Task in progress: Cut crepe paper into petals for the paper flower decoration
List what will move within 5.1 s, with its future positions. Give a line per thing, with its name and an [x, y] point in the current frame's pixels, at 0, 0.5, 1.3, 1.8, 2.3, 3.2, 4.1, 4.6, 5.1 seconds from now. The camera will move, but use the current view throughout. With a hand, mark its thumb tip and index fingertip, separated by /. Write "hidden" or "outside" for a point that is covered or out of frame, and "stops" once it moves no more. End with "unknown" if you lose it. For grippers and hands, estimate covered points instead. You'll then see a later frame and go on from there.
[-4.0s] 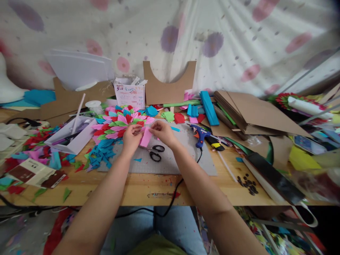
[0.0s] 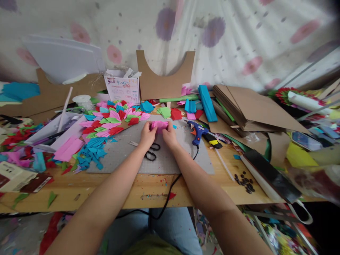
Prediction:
left hand: [156, 127]/[155, 125] [159, 129]/[156, 123] [160, 128]/[155, 118] [155, 131]/[156, 120] [156, 128]/[160, 119] [159, 127]/[157, 121] [153, 126]/[153, 125] [160, 125]/[161, 124] [159, 123]/[161, 124]
right hand: [164, 131]/[163, 126] [162, 131]/[163, 126] [161, 131]/[162, 128] [161, 133]/[162, 126] [161, 129]/[159, 116] [162, 129]/[161, 127] [159, 130]/[159, 126] [157, 130]/[158, 124] unknown

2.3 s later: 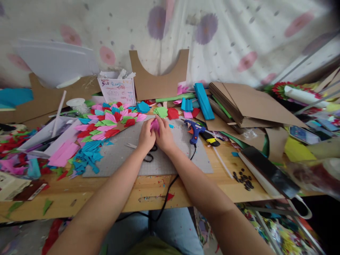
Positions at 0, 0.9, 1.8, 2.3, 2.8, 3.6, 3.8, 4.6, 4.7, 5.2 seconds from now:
folded pink crepe paper piece: [155, 125] [155, 126] [153, 128] [152, 129] [154, 128] [153, 130] [142, 124] [140, 129] [141, 131] [142, 133]
black-handled scissors: [147, 153] [147, 153] [147, 153] [147, 153] [147, 153] [147, 153] [147, 153] [169, 126] [163, 127] [157, 137]
left hand: [152, 129]/[156, 119] [155, 128]/[153, 122] [150, 127]/[149, 126] [156, 126]/[157, 124] [154, 124]/[157, 125] [156, 127]/[156, 126] [146, 120]/[145, 119] [143, 126]/[142, 124] [145, 128]/[144, 127] [146, 131]/[145, 131]
right hand: [157, 129]/[155, 117] [159, 130]/[157, 127] [155, 131]/[155, 127] [153, 131]/[154, 125] unknown

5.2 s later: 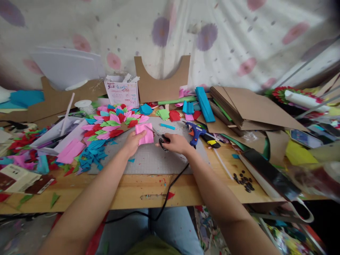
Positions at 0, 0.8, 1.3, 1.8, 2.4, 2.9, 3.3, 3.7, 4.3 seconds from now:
right hand: [158, 144]/[165, 144] [158, 144]/[166, 150] [156, 144]/[165, 150] stops

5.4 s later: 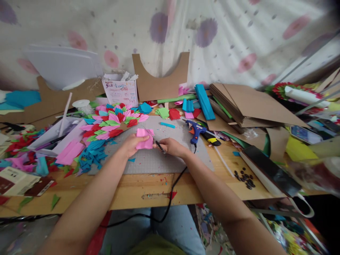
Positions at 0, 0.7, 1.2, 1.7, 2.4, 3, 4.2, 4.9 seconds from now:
folded pink crepe paper piece: [144, 139] [145, 139] [145, 139] [144, 139] [152, 137] [141, 127] [144, 132] [142, 130]
black-handled scissors: [156, 142] [156, 142] [156, 141] [164, 135] [170, 127] [163, 131] [160, 140] [158, 139]
left hand: [151, 137]/[149, 136] [151, 138]/[150, 137] [152, 138]/[150, 137] [152, 138]/[150, 136] [156, 136]/[154, 133] [146, 126]/[142, 123] [147, 131]/[145, 128] [145, 129]/[142, 127]
right hand: [151, 146]/[162, 151] [151, 145]/[163, 150] [152, 144]/[164, 150] [159, 138]/[164, 145] [157, 132]/[165, 129] [159, 138]/[164, 138] [159, 145]/[163, 152] [156, 145]/[165, 150]

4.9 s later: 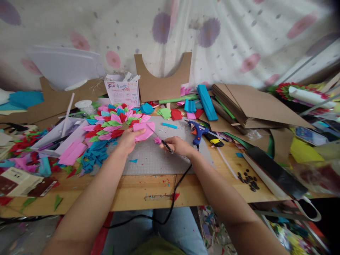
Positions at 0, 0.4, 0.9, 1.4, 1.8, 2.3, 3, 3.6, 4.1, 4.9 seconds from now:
folded pink crepe paper piece: [144, 131] [145, 132] [147, 134] [145, 134] [148, 137] [142, 134] [137, 129] [147, 131] [158, 130] [157, 129]
black-handled scissors: [160, 140] [161, 139] [161, 142] [160, 142] [161, 143] [160, 142] [172, 141] stops
left hand: [147, 130]/[145, 128] [150, 132]/[147, 129] [151, 133]/[149, 130] [149, 134]/[147, 131] [153, 136]/[151, 134] [145, 132]/[145, 129] [139, 127]/[137, 124] [148, 127]/[147, 127] [156, 132]/[153, 131] [155, 131]/[152, 132]
right hand: [159, 146]/[167, 151] [158, 145]/[167, 149] [156, 146]/[165, 150] [155, 145]/[165, 151] [156, 145]/[164, 150] [156, 146]/[167, 152] [175, 146]/[175, 140] [151, 136]/[153, 129] [162, 130]/[163, 131] [162, 132]/[162, 131]

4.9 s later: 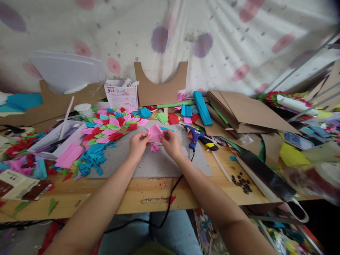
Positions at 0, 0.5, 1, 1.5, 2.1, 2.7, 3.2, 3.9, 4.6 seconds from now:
folded pink crepe paper piece: [155, 133] [154, 125] [154, 118] stops
small pink paper scrap: [149, 131] [149, 131] [149, 131] [149, 131] [149, 131] [150, 132] [143, 133] [135, 134] [149, 142]
small pink paper scrap: [163, 141] [163, 141] [163, 141] [163, 141] [163, 141] [159, 142] [155, 143] [154, 143] [152, 143]
left hand: [153, 135]/[150, 135] [145, 133]/[145, 132] [142, 132]/[142, 132] [142, 132]/[142, 132] [143, 134]/[142, 130] [149, 134]/[153, 132] [141, 132]/[142, 131] [133, 133]/[136, 131] [149, 141]/[150, 139]
right hand: [159, 136]/[159, 135] [159, 126]/[159, 125] [159, 121]/[158, 119] unknown

